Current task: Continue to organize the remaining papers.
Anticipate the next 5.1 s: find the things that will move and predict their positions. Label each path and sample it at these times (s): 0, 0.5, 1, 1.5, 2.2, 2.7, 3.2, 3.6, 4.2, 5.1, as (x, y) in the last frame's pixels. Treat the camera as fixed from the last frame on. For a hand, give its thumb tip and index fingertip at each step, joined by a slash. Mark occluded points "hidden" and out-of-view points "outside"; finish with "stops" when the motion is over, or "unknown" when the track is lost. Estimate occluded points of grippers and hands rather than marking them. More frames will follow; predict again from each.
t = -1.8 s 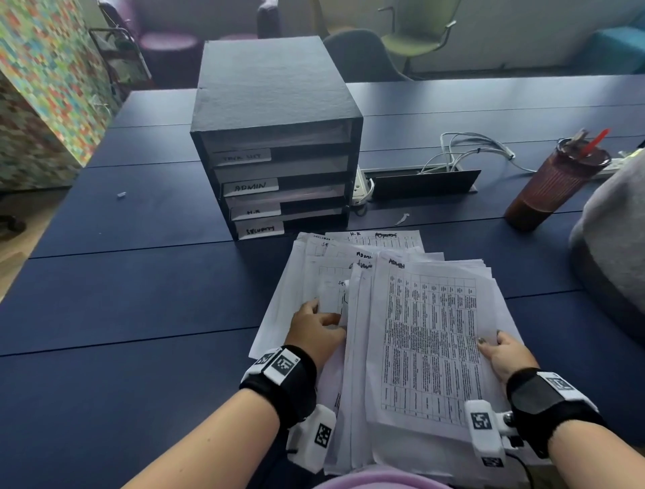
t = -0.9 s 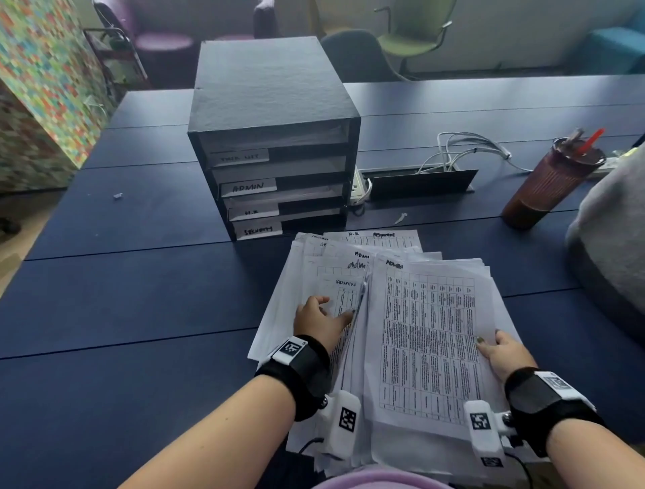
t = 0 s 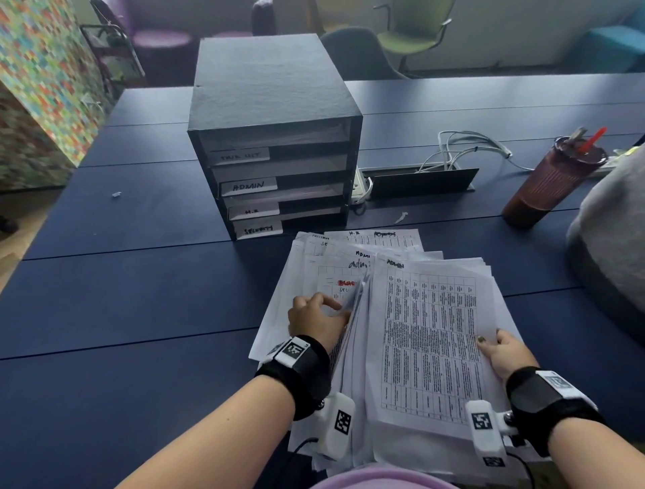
stack of printed Admin papers: (430, 348) (430, 348) (431, 348) (431, 345) (448, 324) (440, 333) (440, 354) (435, 360) stops
printed sheet headed ADMIN: (336, 289) (329, 285) (323, 280) (279, 194) (369, 315) (381, 331) (441, 339) (435, 346) stops
left hand: (351, 308)/(338, 307) (354, 307)/(359, 301) (308, 274)/(312, 283) (213, 172)/(218, 161) (308, 252)/(308, 249) (319, 276)/(314, 278) (320, 304)/(320, 301) (338, 304)/(337, 324) (335, 305)/(320, 299) (334, 318)/(303, 297)
right hand: (473, 340)/(471, 337) (475, 340)/(473, 336) (477, 340)/(476, 335) (478, 339)/(477, 336) (437, 300)/(437, 293) (433, 296)/(424, 306) (484, 346)/(483, 334) (476, 355)/(477, 352) stops

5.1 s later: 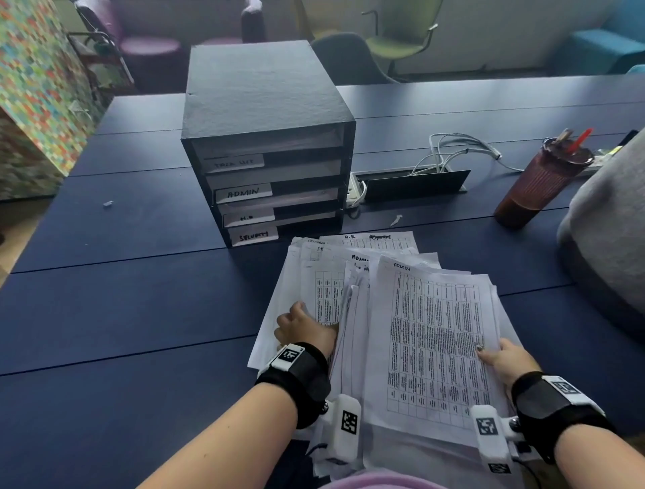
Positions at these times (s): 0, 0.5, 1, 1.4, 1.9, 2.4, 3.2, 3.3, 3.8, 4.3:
stack of printed Admin papers: (431, 363) (432, 362) (431, 364) (432, 355) (446, 349) (392, 349) (428, 357) stops
printed sheet headed ADMIN: (431, 349) (432, 348) (431, 348) (432, 350) (444, 344) hidden hidden hidden hidden hidden
printed sheet with large handwritten Admin: (328, 292) (334, 292) (336, 274) (289, 219) (334, 264) (386, 333) (428, 347) stops
printed sheet with small Admin heading: hidden hidden hidden hidden hidden hidden (338, 280) (339, 278) (337, 272) (280, 238)
left hand: (333, 323)/(300, 303) (335, 323)/(322, 277) (314, 313)/(320, 319) (253, 222)/(251, 219) (293, 254)/(289, 246) (337, 305)/(323, 285) (304, 305)/(301, 299) (309, 306)/(304, 303) (307, 305)/(310, 302) (210, 239)/(218, 243)
right hand: (471, 351)/(476, 351) (472, 350)/(479, 354) (472, 348)/(478, 353) (473, 351)/(475, 347) (463, 338)/(471, 334) (442, 322)/(434, 312) (474, 350)/(473, 347) (473, 350)/(473, 349) (473, 348)/(474, 348) (475, 346)/(474, 336)

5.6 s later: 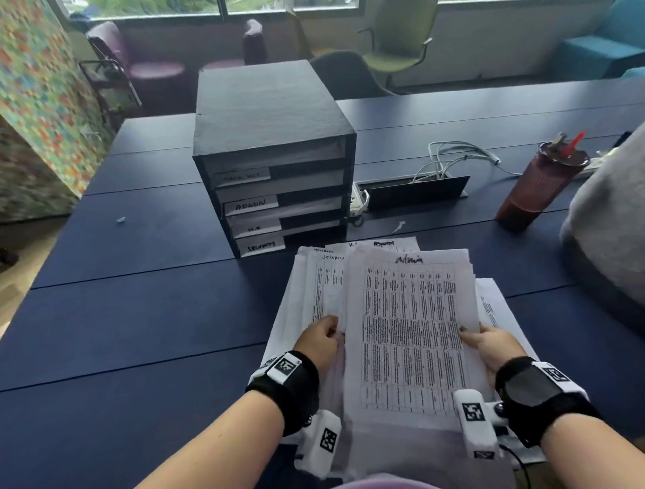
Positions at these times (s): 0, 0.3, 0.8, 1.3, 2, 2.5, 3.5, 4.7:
stack of printed Admin papers: (409, 348) (432, 350) (429, 354) (429, 354) (427, 352) (431, 349) (418, 334) (421, 342)
printed sheet with large handwritten Admin: (411, 338) (434, 342) (430, 346) (428, 346) (429, 345) (431, 343) (420, 319) (420, 335)
printed sheet headed ADMIN: hidden hidden (321, 288) (317, 287) (323, 265) (285, 173) hidden hidden
left hand: (338, 332)/(347, 326) (313, 312)/(302, 303) (343, 297)/(359, 308) (328, 303)/(287, 290) (306, 287)/(306, 286) (217, 176)/(220, 174) (333, 303)/(335, 294) (337, 300)/(322, 296)
right hand: (457, 334)/(453, 329) (480, 333)/(480, 334) (467, 346)/(492, 343) (465, 345)/(493, 339) (464, 346)/(480, 349) (468, 346)/(474, 343) (463, 306)/(460, 300) (456, 333)/(460, 330)

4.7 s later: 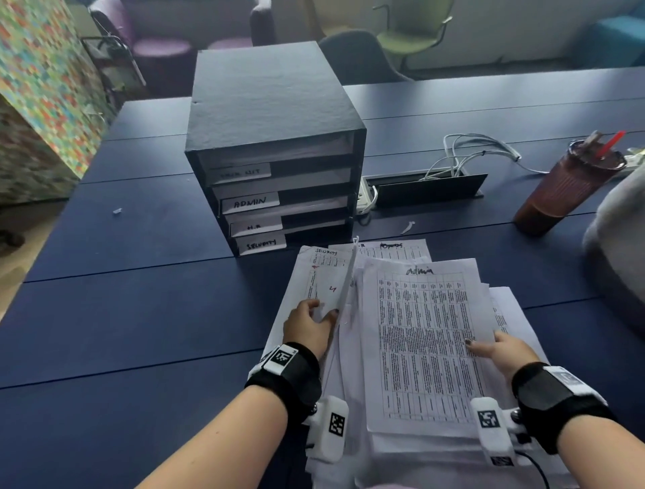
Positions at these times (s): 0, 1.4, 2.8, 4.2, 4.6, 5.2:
stack of printed Admin papers: (425, 353) (436, 355) (435, 334) (441, 362) stops
printed sheet with large handwritten Admin: (425, 345) (437, 344) (434, 323) (442, 351) stops
printed H.R. table sheet: (335, 287) (280, 214) (351, 386) (341, 331) (361, 338) (349, 338)
left hand: (338, 308)/(323, 302) (199, 194)/(212, 192) (320, 331)/(304, 324) (306, 312)/(294, 308) (332, 304)/(351, 318) (326, 317)/(329, 317)
right hand: (464, 347)/(468, 343) (470, 349)/(475, 344) (473, 345)/(467, 321) (480, 355)/(480, 348) (481, 358)/(481, 351) (476, 353)/(478, 350)

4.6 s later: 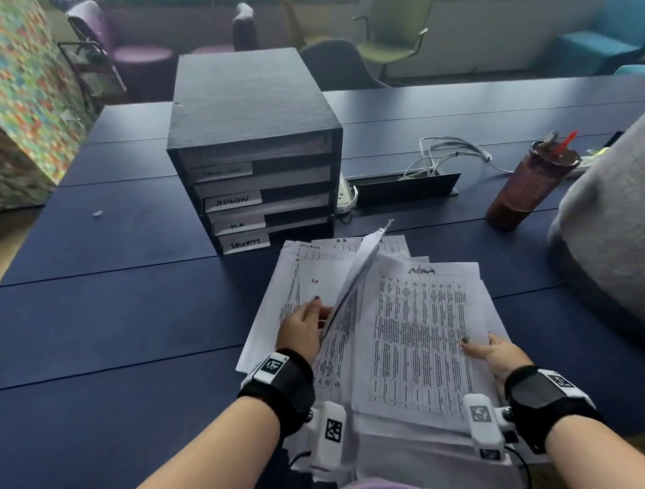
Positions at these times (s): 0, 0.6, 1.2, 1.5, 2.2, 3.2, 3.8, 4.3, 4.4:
stack of printed Admin papers: (419, 351) (418, 348) (418, 349) (417, 348) (437, 350) (419, 337) (420, 346) stops
printed sheet with large handwritten Admin: (419, 343) (419, 340) (419, 341) (418, 340) (437, 340) (420, 329) (420, 339) stops
printed H.R. table sheet: (343, 328) (332, 329) (319, 337) (319, 337) (319, 337) (319, 337) (328, 328) (320, 333) (319, 336)
printed task list sheet: (317, 282) (315, 274) (319, 203) (360, 257) (337, 325) (341, 300) (347, 304) stops
left hand: (315, 296)/(333, 309) (310, 311)/(313, 312) (253, 224)/(267, 230) (287, 260)/(295, 261) (266, 339)/(262, 314) (321, 266)/(315, 252) (321, 293)/(331, 299) (314, 302)/(272, 287) (308, 304)/(269, 290)
right hand: (458, 344)/(457, 339) (452, 340)/(455, 337) (453, 341)/(457, 335) (457, 342)/(459, 334) (457, 340)/(459, 329) (462, 331)/(463, 315) (460, 341)/(461, 336) (458, 337)/(461, 337) (457, 335)/(461, 337)

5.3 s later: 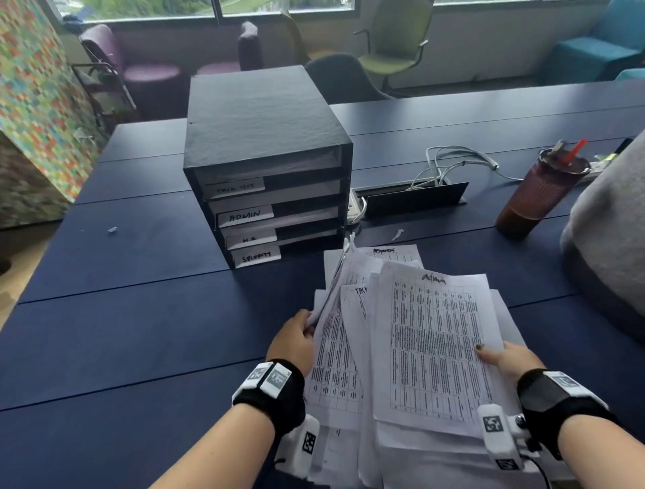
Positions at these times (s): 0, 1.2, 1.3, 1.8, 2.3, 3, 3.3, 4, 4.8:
stack of printed Admin papers: (436, 358) (436, 359) (435, 359) (436, 356) (439, 359) (440, 362) (439, 360) (444, 364) (450, 365)
printed sheet with large handwritten Admin: (436, 349) (436, 349) (435, 348) (436, 347) (439, 349) (440, 354) (439, 352) (444, 356) (450, 356)
printed H.R. table sheet: (335, 363) (335, 349) (335, 347) (338, 349) (341, 361) (331, 366) (331, 366) hidden hidden
bunch of loose white sheets: hidden hidden hidden hidden (338, 288) (310, 224) (282, 171) (311, 287) (343, 325)
left hand: (311, 325)/(317, 329) (297, 318)/(293, 305) (304, 315)/(297, 306) (317, 307)/(322, 318) (316, 304)/(327, 309) (227, 207)/(241, 205) (167, 164)/(184, 156) (217, 281)/(228, 272) (278, 288)/(298, 288)

